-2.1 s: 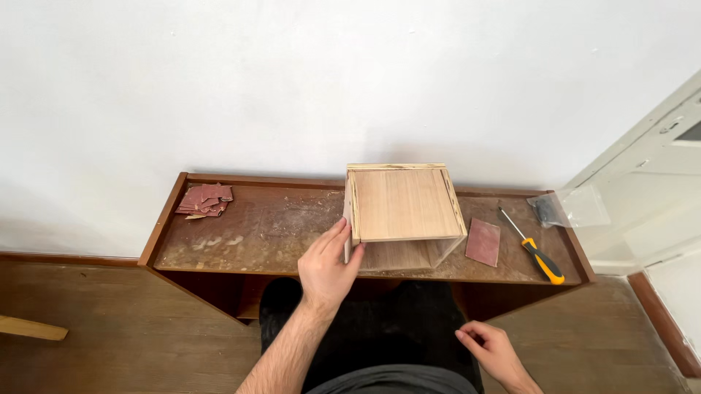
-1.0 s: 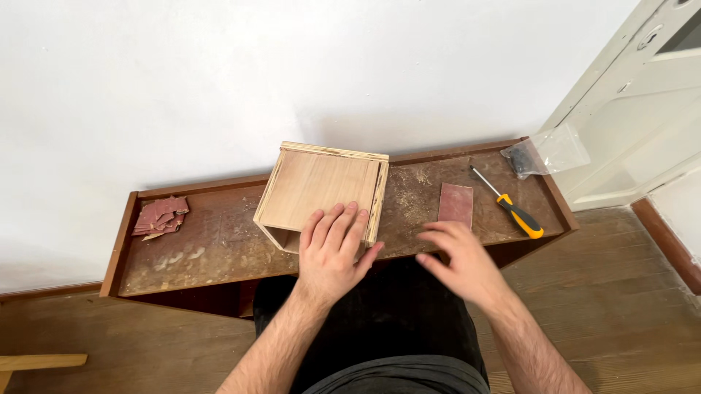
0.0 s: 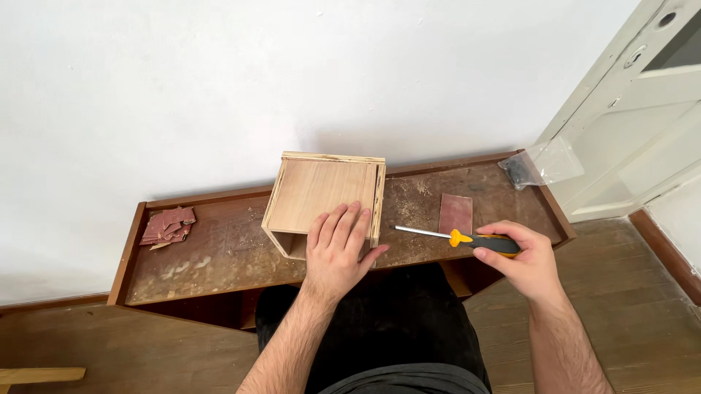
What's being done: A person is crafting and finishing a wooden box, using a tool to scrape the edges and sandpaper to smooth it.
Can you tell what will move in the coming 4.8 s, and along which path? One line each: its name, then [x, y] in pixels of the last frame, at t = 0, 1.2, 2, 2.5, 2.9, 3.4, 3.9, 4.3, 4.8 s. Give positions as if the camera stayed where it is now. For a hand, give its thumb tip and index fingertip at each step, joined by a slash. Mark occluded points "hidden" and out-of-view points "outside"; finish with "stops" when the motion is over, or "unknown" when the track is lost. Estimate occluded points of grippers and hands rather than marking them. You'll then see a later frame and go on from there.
yellow and black screwdriver: [460, 239] [445, 250] [447, 245] [448, 241] [444, 247] [465, 244] [453, 274] [448, 281] [450, 250]
left hand: [386, 244]/[369, 212] [387, 243]/[372, 213] [386, 241]/[348, 210] [385, 241]/[347, 211] [384, 242]/[348, 211] [381, 243]/[350, 211] [432, 306]/[410, 259] [389, 260]/[392, 254] [340, 240]/[293, 207]
right hand: [474, 252]/[481, 233] [469, 248]/[467, 250] [504, 220]/[484, 252] [500, 237]/[491, 236] [480, 270]/[502, 242] [498, 230]/[497, 236] [501, 263]/[486, 271] [491, 271]/[480, 274] [496, 241]/[486, 245]

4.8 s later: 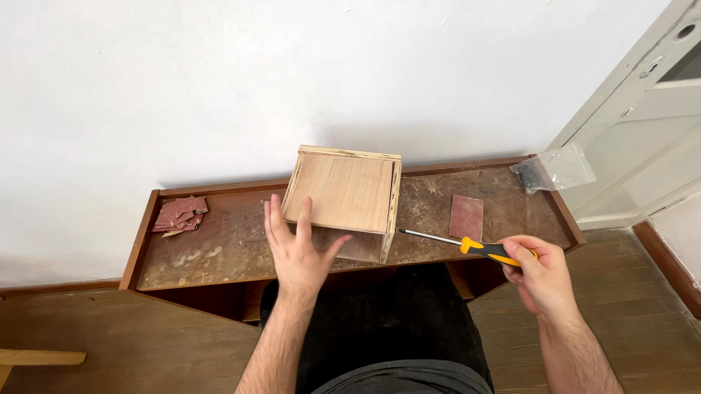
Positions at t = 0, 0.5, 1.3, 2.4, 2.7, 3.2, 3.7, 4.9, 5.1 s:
left hand: [352, 235]/[309, 199] [342, 231]/[312, 201] [335, 231]/[311, 202] [330, 232]/[311, 203] [331, 231]/[311, 203] [329, 230]/[310, 203] stops
right hand: [507, 243]/[497, 247] [494, 239]/[483, 258] [501, 274]/[501, 250] [500, 258]/[509, 232] [515, 229]/[507, 257] [499, 263]/[509, 253] [505, 242]/[524, 273] [507, 258]/[515, 246] [513, 253]/[507, 235]

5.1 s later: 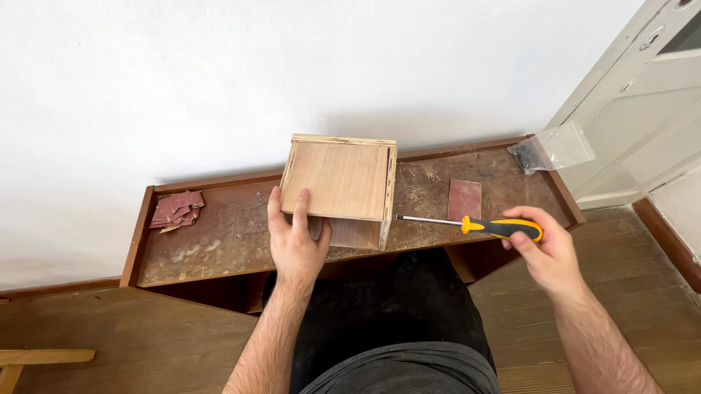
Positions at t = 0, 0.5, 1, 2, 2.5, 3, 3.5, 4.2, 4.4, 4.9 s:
right hand: [512, 233]/[506, 216] [501, 250]/[515, 235] [512, 223]/[500, 241] [500, 257]/[521, 235] [513, 223]/[523, 257] [527, 215]/[498, 220] [503, 247]/[518, 232] [507, 245]/[520, 229] [508, 241]/[517, 224] [513, 229]/[497, 220]

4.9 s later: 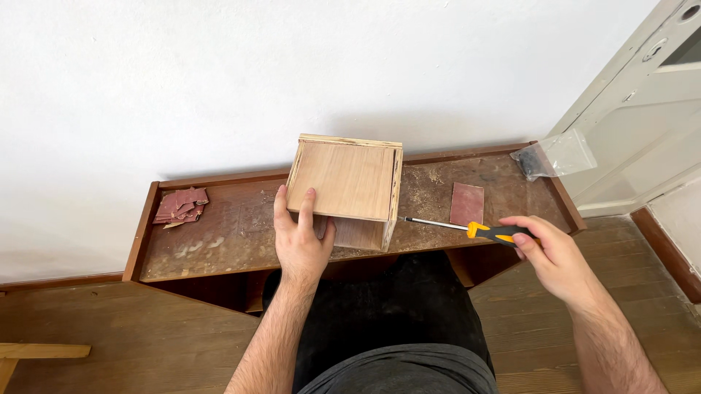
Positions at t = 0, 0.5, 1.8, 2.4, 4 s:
left hand: [326, 218]/[311, 192] [327, 219]/[312, 192] [327, 218]/[312, 192] [326, 218]/[312, 191] outside
right hand: [517, 234]/[502, 224] [515, 250]/[526, 220] [519, 230]/[518, 256] [529, 226]/[506, 242] [526, 234]/[522, 230]

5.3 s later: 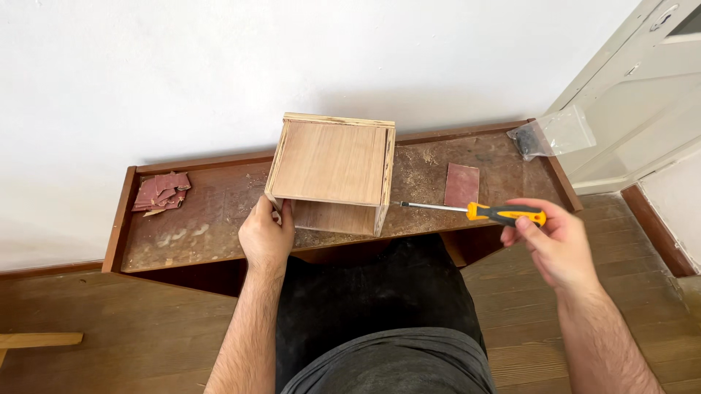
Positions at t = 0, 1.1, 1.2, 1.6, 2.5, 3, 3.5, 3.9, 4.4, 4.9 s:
yellow and black screwdriver: [475, 211] [474, 220] [476, 215] [475, 220] [480, 218] [482, 218] [483, 218] [481, 218] [481, 209] [507, 211]
left hand: [284, 203]/[274, 218] [284, 203]/[276, 217] [284, 203]/[275, 217] [285, 203]/[275, 216] [286, 204]/[277, 217] [406, 206]/[404, 193] [392, 185]/[398, 204] [387, 185]/[392, 209] [384, 193]/[394, 201] [408, 189]/[411, 197]
right hand: [518, 220]/[510, 205] [515, 220]/[517, 233] [511, 228]/[520, 216] [528, 211]/[517, 238] [512, 234]/[522, 214] [509, 236]/[527, 219] [532, 221]/[528, 222] [522, 226]/[514, 208] [520, 226]/[534, 210] [552, 232]/[575, 206]

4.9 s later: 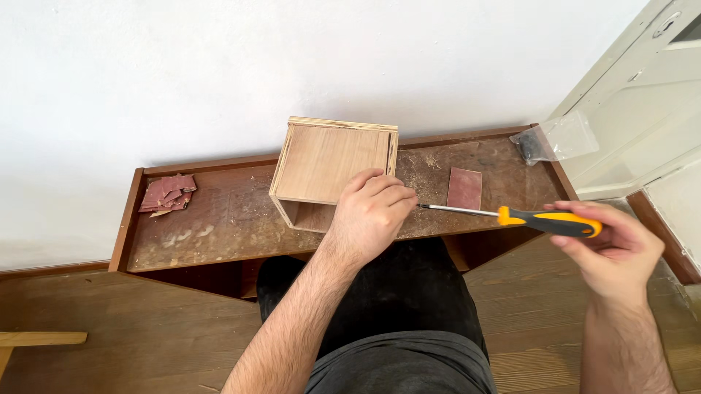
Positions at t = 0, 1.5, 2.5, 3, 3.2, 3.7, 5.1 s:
light wooden box: [335, 175] [334, 173] [322, 172] stops
yellow and black screwdriver: [509, 217] [466, 194] [445, 213] [440, 209] [441, 209] [444, 210] [477, 227]
left hand: [410, 194]/[413, 202] [387, 206]/[377, 177] [364, 220]/[357, 187] [362, 218]/[357, 187] [363, 218]/[358, 188] [364, 218]/[357, 188] [464, 218]/[470, 212]
right hand: [554, 239]/[577, 212] [503, 212]/[520, 195] [482, 233]/[491, 221] [500, 216]/[480, 241] [502, 210]/[482, 247] [483, 238]/[497, 216] [477, 252]/[495, 213]

